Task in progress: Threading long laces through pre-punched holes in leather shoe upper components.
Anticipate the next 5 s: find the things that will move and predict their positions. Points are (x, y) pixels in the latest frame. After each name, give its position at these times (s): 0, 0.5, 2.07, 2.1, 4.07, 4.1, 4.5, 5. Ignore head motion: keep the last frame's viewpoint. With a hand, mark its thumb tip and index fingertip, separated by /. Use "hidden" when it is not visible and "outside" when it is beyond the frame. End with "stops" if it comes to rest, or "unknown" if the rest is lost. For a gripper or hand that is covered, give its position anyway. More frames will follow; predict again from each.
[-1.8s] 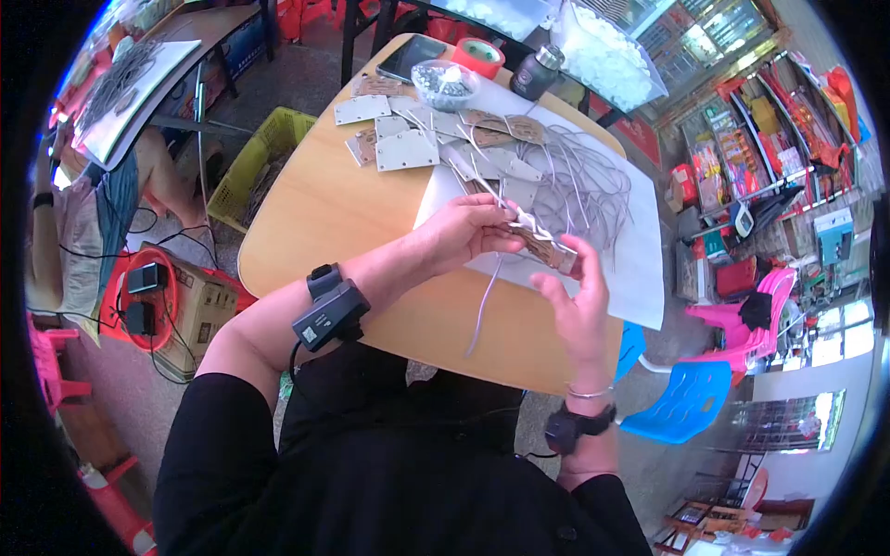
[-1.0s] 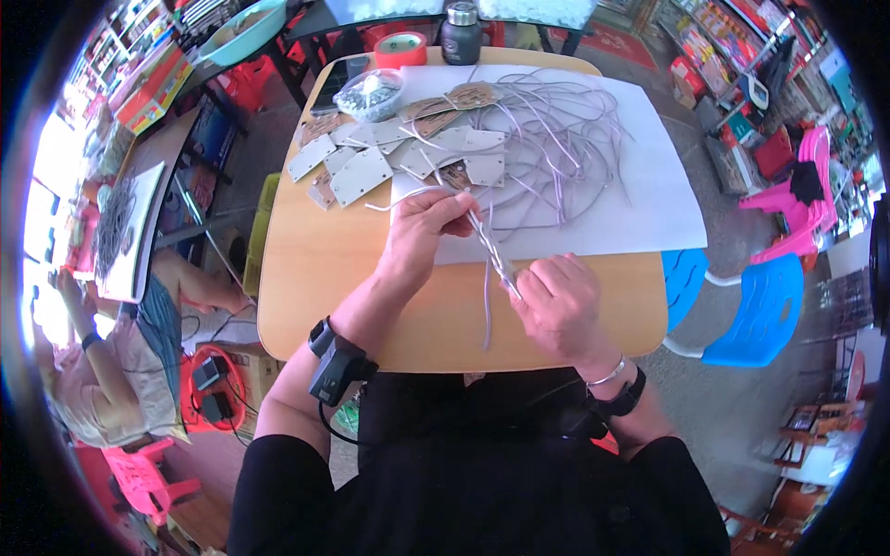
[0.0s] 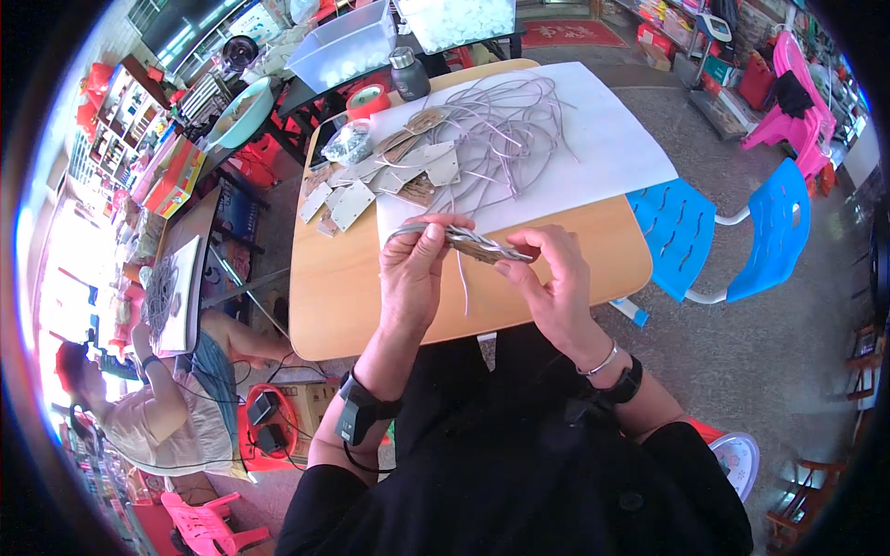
brown patterned shoe upper with woven grey lace: (481, 246) (466, 267) (468, 304) (466, 303) (449, 290) (454, 285) (468, 236) (464, 232)
left hand: (434, 225)/(451, 221) (408, 243)/(425, 236) (416, 269)/(434, 272) (415, 270)/(432, 271) (453, 239)/(472, 251) (456, 239)/(475, 250) (484, 245)/(485, 240) (470, 229)/(468, 226)
right hand: (506, 260)/(516, 245) (482, 305)/(502, 266) (492, 320)/(506, 310) (490, 320)/(503, 307) (507, 186)/(503, 187) (508, 183)/(503, 183) (481, 214)/(475, 206) (478, 227)/(478, 221)

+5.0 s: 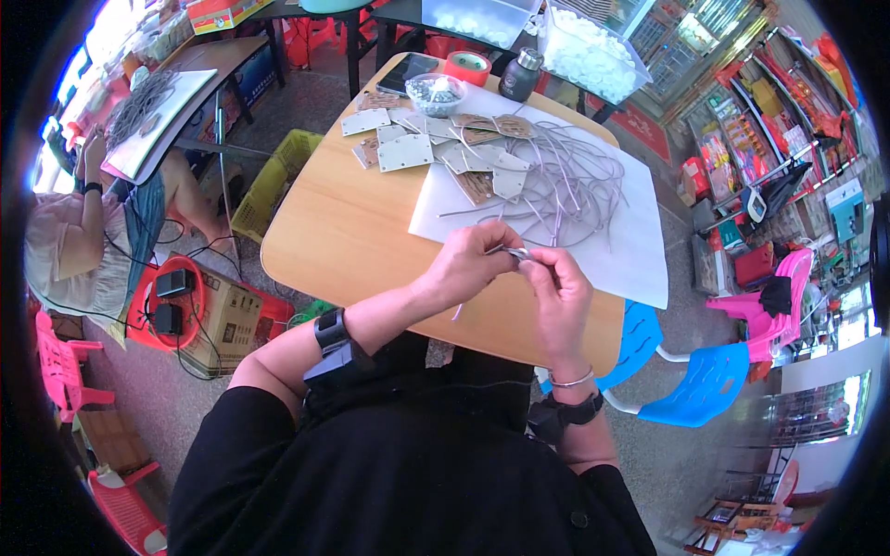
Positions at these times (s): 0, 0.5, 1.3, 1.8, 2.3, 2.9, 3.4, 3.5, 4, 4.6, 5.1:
brown patterned shoe upper with woven grey lace: (512, 256) (508, 259) (503, 287) (493, 299) (496, 296) (499, 312) (489, 297) (492, 301) (500, 325) (513, 313) (506, 274)
left hand: (518, 257)/(515, 251) (516, 248)/(518, 250) (524, 247)/(533, 249) (527, 253)/(531, 251) (525, 242)/(528, 247) (542, 270)/(541, 272) (524, 247)/(530, 273) (526, 254)/(531, 278) (537, 286)/(540, 315) (533, 267)/(544, 299) (482, 228)/(501, 234)
right hand: (529, 261)/(531, 256) (526, 268)/(528, 265) (538, 262)/(543, 250) (531, 266)/(536, 259) (543, 254)/(532, 249) (554, 253)/(547, 264) (562, 245)/(553, 256) (579, 233)/(562, 244) (588, 190)/(578, 221) (580, 194)/(560, 212) (513, 269)/(515, 267)

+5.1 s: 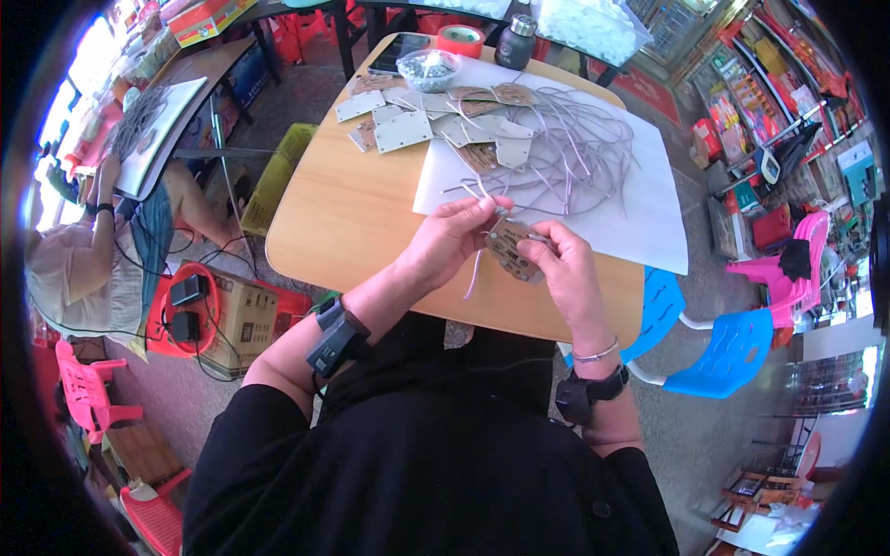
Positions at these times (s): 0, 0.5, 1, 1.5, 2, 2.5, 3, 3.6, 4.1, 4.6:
brown patterned shoe upper with grey punched tab: (498, 128) (498, 128) (498, 128) (498, 128) (498, 128) (498, 128) (480, 114) (423, 130) (516, 169) (514, 208)
long grey lace: (476, 271) (476, 271) (476, 271) (476, 271) (526, 237) (700, 217) (669, 272) (607, 205) (629, 210) (617, 179)
left hand: (486, 201)/(507, 206) (490, 209)/(503, 212) (268, 126)/(275, 132) (487, 249)/(478, 239) (477, 197)/(487, 186) (543, 192)/(545, 174) (499, 146)/(499, 130) (401, 119)/(401, 113) (488, 156)/(492, 160) (519, 186)/(520, 184)
right hand: (523, 241)/(524, 239) (509, 241)/(508, 234) (529, 246)/(525, 245) (519, 251)/(519, 247) (495, 269)/(492, 257) (704, 242)/(693, 226) (762, 288)/(758, 268) (526, 178)/(522, 178) (566, 171)/(554, 171) (543, 181)/(537, 194)

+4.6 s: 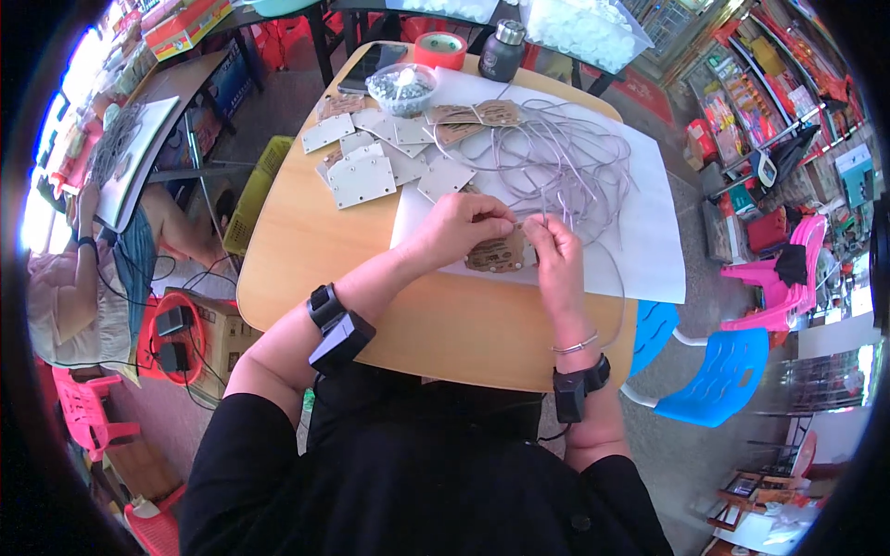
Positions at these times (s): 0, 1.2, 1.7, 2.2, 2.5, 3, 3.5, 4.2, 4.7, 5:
long grey lace: (616, 271) (584, 242) (586, 241) (582, 242) (583, 243) stops
right hand: (531, 221)/(524, 233) (518, 236)/(512, 224) (531, 235)/(522, 226) (522, 237)/(521, 233) stops

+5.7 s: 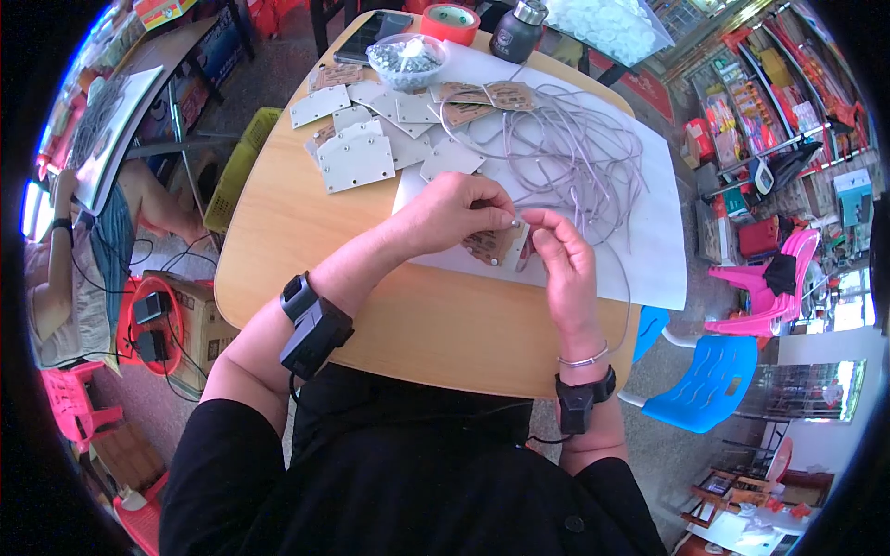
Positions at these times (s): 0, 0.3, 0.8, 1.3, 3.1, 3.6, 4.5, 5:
brown patterned shoe upper with grey punched tab: (498, 245) (490, 255) (443, 331) (416, 350) (488, 325) (467, 317) (514, 307) (523, 289)
long grey lace: (622, 268) (642, 295) (583, 327) (540, 272) (597, 270) (593, 269) (534, 367) (522, 370)
left hand: (509, 220)/(504, 218) (509, 233)/(504, 224) (470, 319)/(464, 309) (439, 336)/(434, 326) (504, 312)/(507, 297) (462, 315)/(461, 300) (511, 288)/(504, 288) (514, 275)/(511, 273)
right hand: (530, 234)/(525, 220) (530, 239)/(535, 231) (668, 304)/(657, 306) (592, 220)/(595, 225) (659, 256)/(648, 255) (690, 245)/(685, 245) (532, 294)/(528, 290) (546, 276)/(533, 287)

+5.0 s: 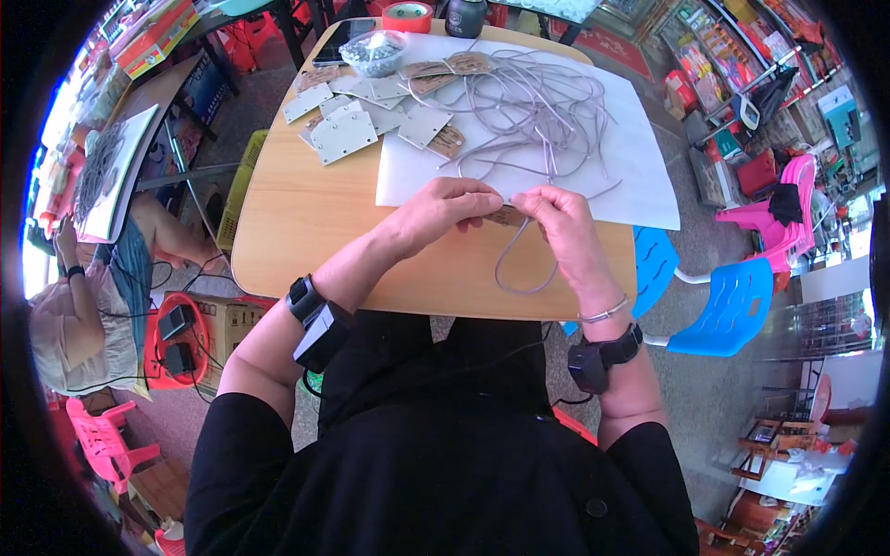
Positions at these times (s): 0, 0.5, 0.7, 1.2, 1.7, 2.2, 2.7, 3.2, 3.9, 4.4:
brown patterned shoe upper with grey punched tab: (506, 215) (510, 202) (509, 196) (520, 209) (520, 221) (522, 231) (517, 220) (520, 217) (519, 217) (511, 198)
long grey lace: (520, 291) (530, 274) (533, 272) (546, 260) (536, 258) (527, 281) (512, 268) (519, 264) (510, 260) (505, 241)
left hand: (493, 200)/(494, 206) (486, 186)/(496, 198) (486, 181)/(495, 191) (497, 191)/(502, 201) (499, 203)/(507, 210) (503, 212)/(508, 219) (499, 203)/(507, 209) (499, 198)/(508, 207) (500, 196)/(508, 203) (489, 175)/(509, 177)
right hand: (521, 195)/(514, 211) (552, 179)/(542, 189) (567, 184)/(548, 178) (528, 191)/(524, 190) (529, 200)/(518, 198) (523, 218)/(514, 219) (525, 207)/(516, 206) (527, 197)/(521, 201) (525, 196)/(511, 182) (527, 225)/(520, 215)

